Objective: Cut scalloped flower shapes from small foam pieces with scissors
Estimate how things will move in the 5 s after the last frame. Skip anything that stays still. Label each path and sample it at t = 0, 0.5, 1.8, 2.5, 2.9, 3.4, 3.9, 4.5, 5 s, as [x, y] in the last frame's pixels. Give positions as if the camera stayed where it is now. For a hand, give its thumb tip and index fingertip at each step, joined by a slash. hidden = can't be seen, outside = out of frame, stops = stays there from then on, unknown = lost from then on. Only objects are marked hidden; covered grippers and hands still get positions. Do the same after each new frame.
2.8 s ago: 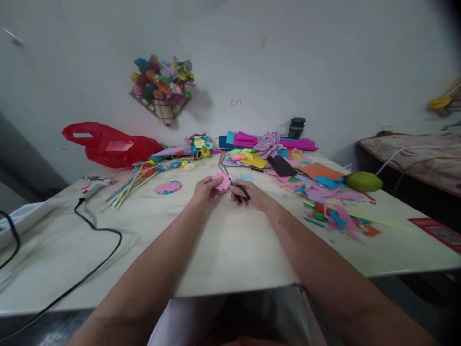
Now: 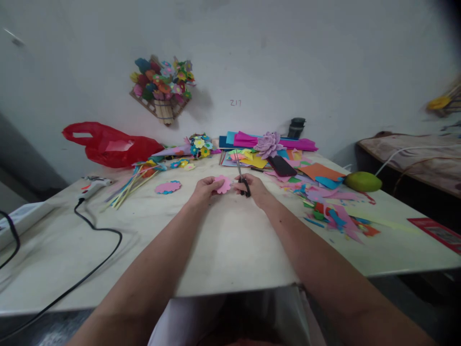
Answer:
black-handled scissors: [241, 178] [241, 177] [235, 184] stops
left hand: [226, 181]/[222, 185] [231, 189]/[229, 189] [223, 180]/[219, 181] [223, 181]/[218, 182] [223, 181]/[217, 183] [223, 181]/[218, 182] [222, 181]/[218, 182] [226, 185]/[224, 183] [226, 184]/[224, 186]
right hand: [232, 185]/[236, 180] [232, 185]/[235, 177] [230, 187]/[234, 193] [231, 192]/[236, 197] stops

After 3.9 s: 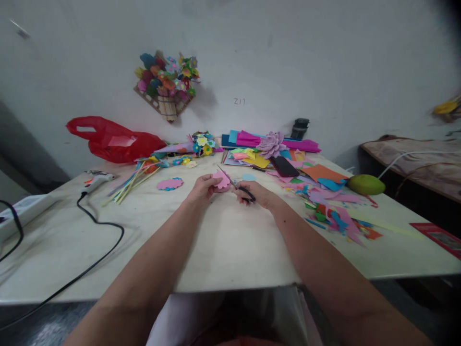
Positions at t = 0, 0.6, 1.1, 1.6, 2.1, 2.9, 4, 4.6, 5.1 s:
pink scalloped foam flower: [222, 180] [226, 183] [227, 184] [227, 184] [226, 184] [224, 185] [231, 187] [227, 182] [221, 177]
black-handled scissors: [235, 185] [236, 185] [236, 185] [236, 185] [235, 185] [240, 182] [245, 174] [241, 177] [238, 181]
right hand: [232, 192]/[236, 195] [232, 191]/[236, 193] [231, 191]/[236, 193] [231, 191]/[236, 193] [229, 193]/[234, 193] [233, 190]/[235, 189] [236, 181]/[240, 174] [231, 184]/[236, 178] [233, 184]/[235, 187]

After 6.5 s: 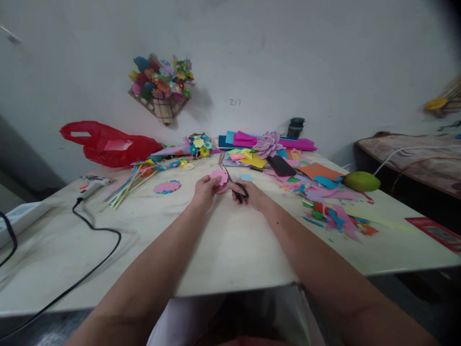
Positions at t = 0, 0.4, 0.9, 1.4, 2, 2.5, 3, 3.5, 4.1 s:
pink scalloped foam flower: [220, 178] [219, 178] [218, 179] [220, 180] [221, 181] [221, 181] [221, 181] [223, 182] [229, 188]
black-handled scissors: [233, 184] [233, 183] [232, 184] [235, 182] [233, 183] [233, 183] [233, 183] [237, 180] [241, 176]
left hand: [224, 176]/[218, 178] [223, 176]/[217, 178] [223, 176]/[218, 178] [225, 179]/[220, 180] [225, 179]/[219, 180] [224, 180]/[218, 180] [225, 180]/[219, 180] [225, 182]/[222, 183] [230, 188]/[228, 187]
right hand: [228, 184]/[230, 191] [228, 185]/[230, 191] [226, 186]/[231, 191] [231, 184]/[233, 190] [228, 186]/[231, 191] [227, 186]/[231, 191] [228, 186]/[231, 190] [229, 188]/[232, 184] [233, 184]/[236, 177]

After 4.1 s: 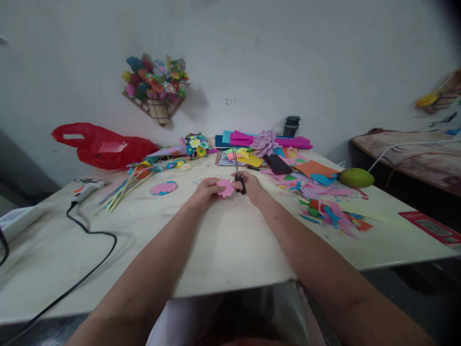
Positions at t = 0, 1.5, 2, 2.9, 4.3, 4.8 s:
pink scalloped foam flower: [225, 187] [222, 183] [217, 180] stops
black-handled scissors: [238, 175] [236, 175] [233, 179] [231, 185] stops
left hand: [227, 188]/[225, 187] [224, 184]/[222, 184] [220, 181]/[216, 182] [217, 178]/[213, 179] stops
right hand: [229, 184]/[233, 176] [228, 184]/[231, 177] [227, 188]/[229, 184] [226, 193]/[230, 192] stops

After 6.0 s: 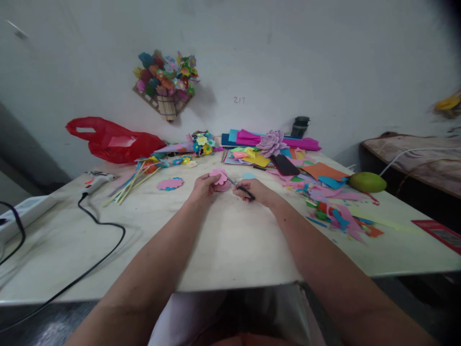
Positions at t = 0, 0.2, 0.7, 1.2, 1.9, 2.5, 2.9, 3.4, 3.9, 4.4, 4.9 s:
pink scalloped foam flower: [219, 178] [219, 178] [219, 177] [223, 177] [220, 177] [222, 177] [225, 179] [227, 179] [227, 179] [227, 180] [232, 186]
black-handled scissors: [236, 185] [236, 185] [237, 186] [238, 183] [238, 185] [238, 184] [237, 184] [237, 183] [237, 183] [237, 183] [249, 173]
left hand: [222, 175]/[218, 176] [221, 175]/[218, 176] [222, 174]/[217, 177] [225, 176]/[220, 178] [223, 176]/[221, 176] [224, 177]/[223, 176] [227, 179]/[225, 179] [230, 180]/[226, 181] [230, 179]/[226, 181] [230, 180]/[226, 182] [232, 186]/[230, 187]
right hand: [232, 194]/[235, 193] [233, 194]/[235, 193] [233, 194]/[234, 194] [233, 191]/[236, 191] [235, 192]/[235, 193] [234, 190]/[235, 191] [233, 191]/[234, 190] [232, 190]/[235, 190] [229, 190]/[236, 190] [229, 190]/[235, 189] [240, 181]/[244, 175]

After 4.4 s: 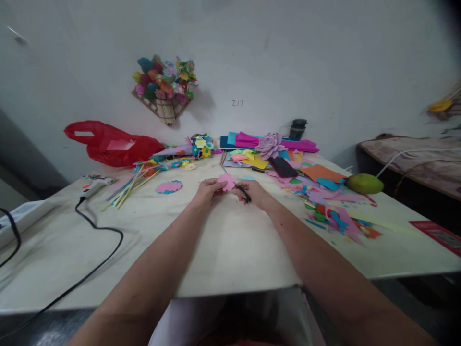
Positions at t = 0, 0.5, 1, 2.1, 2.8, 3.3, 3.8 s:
pink scalloped foam flower: [226, 183] [230, 188] [235, 196] [231, 188] [218, 174] [220, 175] [222, 176]
black-handled scissors: [236, 185] [247, 176] [243, 179] [243, 178] [239, 183] [236, 185] [237, 186]
left hand: [229, 183]/[225, 185] [231, 189]/[229, 190] [236, 197]/[233, 197] [233, 192]/[232, 189] [223, 175]/[219, 177] [225, 176]/[219, 178] [227, 177]/[221, 178]
right hand: [228, 193]/[234, 192] [239, 184]/[243, 178] [238, 189]/[238, 180] [237, 188]/[237, 178] [234, 188]/[239, 193] [230, 192]/[237, 195] [230, 192]/[236, 194]

